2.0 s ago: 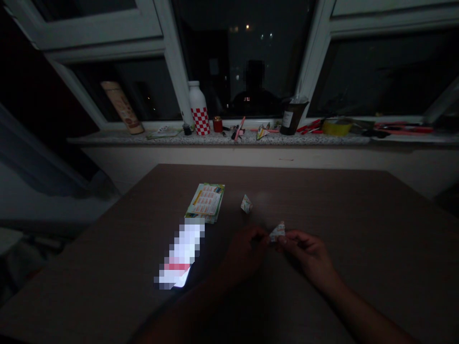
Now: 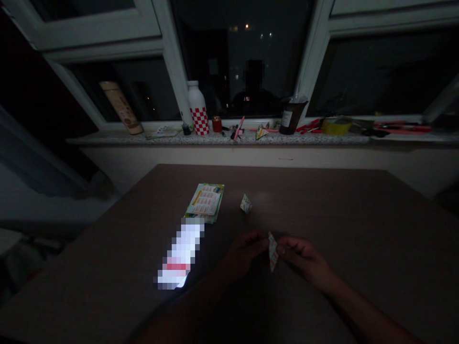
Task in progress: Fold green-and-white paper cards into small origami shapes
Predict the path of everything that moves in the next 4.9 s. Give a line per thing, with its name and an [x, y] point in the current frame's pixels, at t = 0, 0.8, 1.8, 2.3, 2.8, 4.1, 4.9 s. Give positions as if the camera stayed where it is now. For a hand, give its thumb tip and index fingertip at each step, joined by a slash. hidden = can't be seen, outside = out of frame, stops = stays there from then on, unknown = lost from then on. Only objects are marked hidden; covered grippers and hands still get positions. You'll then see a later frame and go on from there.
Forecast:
green-and-white folded paper: [273, 251] [273, 250] [267, 254] [265, 248] [267, 245] [281, 251] [282, 252]
left hand: [270, 241]/[268, 249] [268, 240]/[270, 249] [267, 257]/[267, 247] [264, 252]/[267, 244] [266, 249]/[276, 241] [283, 256]/[283, 240] [286, 260]/[285, 241]
right hand: [277, 248]/[274, 257] [279, 247]/[275, 256] [273, 252]/[263, 254] [267, 260]/[260, 245] [271, 254]/[261, 237] [273, 246]/[272, 245] [273, 244]/[273, 250]

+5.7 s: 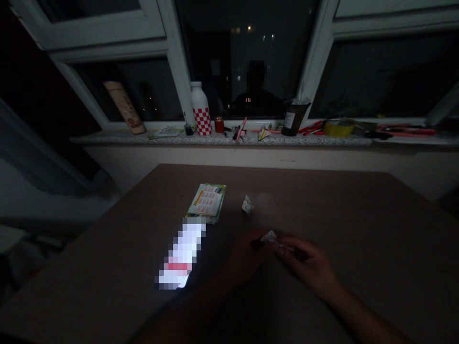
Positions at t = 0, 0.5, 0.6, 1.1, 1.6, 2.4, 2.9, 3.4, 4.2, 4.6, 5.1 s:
green-and-white folded paper: [270, 238] [276, 242] [276, 243] [276, 245] [274, 243] [276, 243] [277, 241] [280, 254] [278, 258] [275, 253] [269, 246]
left hand: [278, 245]/[278, 244] [273, 245]/[276, 246] [274, 247]/[277, 248] [275, 245]/[277, 247] [268, 236]/[264, 237] [275, 241]/[277, 247] [279, 250]/[279, 245] [276, 249]/[279, 255] [275, 244]/[275, 255] [271, 242]/[274, 250] [267, 238]/[261, 237]
right hand: [278, 251]/[274, 244] [282, 246]/[279, 250] [281, 246]/[279, 249] [280, 249]/[280, 252] [273, 250]/[270, 248] [278, 246]/[275, 255] [284, 240]/[279, 253] [281, 245]/[281, 254] [281, 247]/[282, 262] [277, 245]/[281, 262] [274, 254]/[270, 247]

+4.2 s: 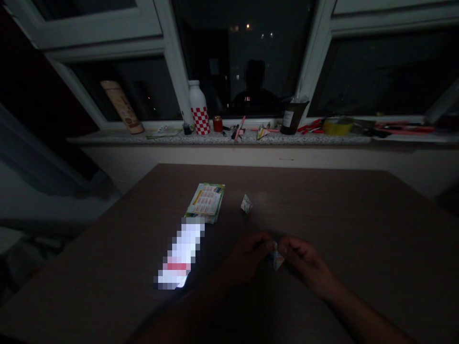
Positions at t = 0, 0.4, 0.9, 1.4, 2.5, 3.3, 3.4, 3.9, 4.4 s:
green-and-white folded paper: [277, 257] [274, 252] [268, 245] [275, 251] [272, 257] [277, 259] [277, 257] [274, 244] [273, 247]
left hand: [273, 243]/[274, 254] [270, 242]/[273, 249] [266, 237]/[260, 236] [271, 246]/[272, 255] [269, 244]/[265, 258] [274, 245]/[266, 263] [274, 244]/[268, 262] [270, 236]/[269, 253] [268, 235]/[270, 252]
right hand: [279, 246]/[280, 261] [275, 244]/[280, 261] [273, 253]/[269, 246] [279, 247]/[278, 254] [276, 244]/[280, 273] [277, 243]/[280, 263] [278, 241]/[280, 261] [277, 243]/[277, 261] [271, 249]/[271, 265]

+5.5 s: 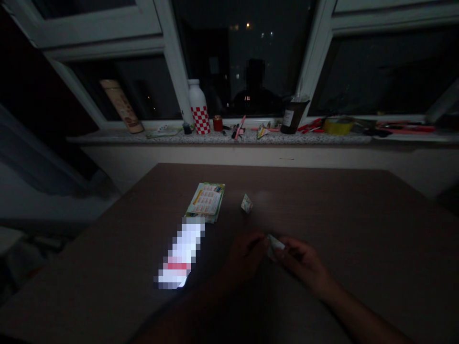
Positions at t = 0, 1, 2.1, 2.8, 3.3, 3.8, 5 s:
green-and-white folded paper: [274, 247] [279, 266] [279, 234] [297, 253] [285, 257] [274, 237] [277, 251]
left hand: [268, 241]/[266, 254] [274, 253]/[274, 258] [258, 226]/[260, 233] [291, 268]/[293, 267] [288, 259]/[285, 253] [273, 240]/[274, 243] [274, 251]/[270, 254]
right hand: [276, 249]/[276, 258] [281, 253]/[283, 258] [300, 229]/[299, 235] [304, 226]/[303, 232] [289, 233]/[290, 236] [280, 240]/[277, 236] [281, 241]/[282, 256]

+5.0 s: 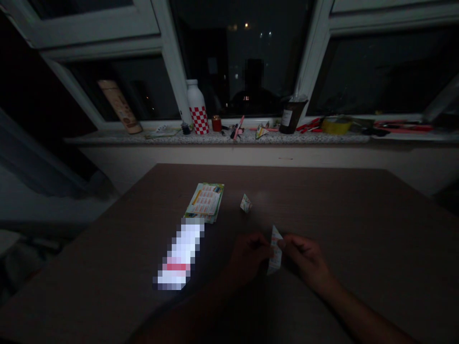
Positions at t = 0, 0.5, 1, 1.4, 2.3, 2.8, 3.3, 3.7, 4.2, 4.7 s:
green-and-white folded paper: [275, 250] [269, 245] [271, 244] [273, 250] [278, 251] [284, 254] [279, 249] [276, 240] [276, 243] [286, 248]
left hand: [273, 251]/[269, 254] [269, 244]/[267, 243] [271, 248]/[272, 243] [272, 252]/[276, 254] [270, 253]/[273, 250] [272, 251]/[274, 250] [270, 251]/[272, 250] [264, 240]/[266, 242] [267, 241]/[269, 243] [270, 244]/[267, 248]
right hand: [279, 241]/[281, 256] [282, 244]/[276, 230] [280, 249]/[276, 249] [282, 255]/[277, 256] [282, 255]/[278, 255] [284, 254]/[283, 258] [284, 253]/[283, 254] [289, 245]/[287, 246] [286, 246]/[282, 245] [282, 248]/[276, 248]

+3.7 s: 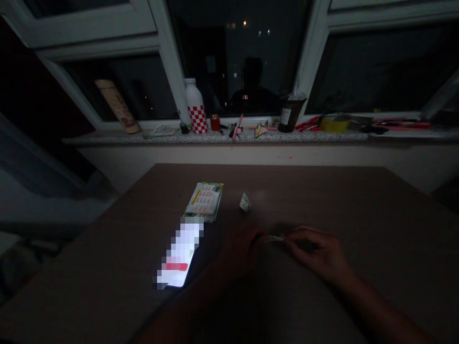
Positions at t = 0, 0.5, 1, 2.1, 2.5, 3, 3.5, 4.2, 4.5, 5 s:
green-and-white folded paper: [275, 239] [276, 241] [285, 246] [288, 240] [290, 242] [292, 245] [283, 239] [281, 244] [280, 240] [273, 234]
left hand: [263, 239]/[266, 241] [266, 240]/[268, 242] [269, 243]/[267, 247] [272, 246]/[268, 258] [271, 246]/[271, 253] [273, 254]/[274, 258] [266, 247]/[267, 254] [275, 252]/[274, 257] [273, 247]/[273, 254] [267, 237]/[269, 247]
right hand: [288, 244]/[287, 244] [286, 244]/[282, 244] [281, 247]/[276, 246] [278, 243]/[281, 235] [279, 246]/[282, 234] [275, 253]/[280, 225] [278, 244]/[287, 225] [279, 241]/[284, 225] [275, 242]/[282, 231] [276, 243]/[273, 238]

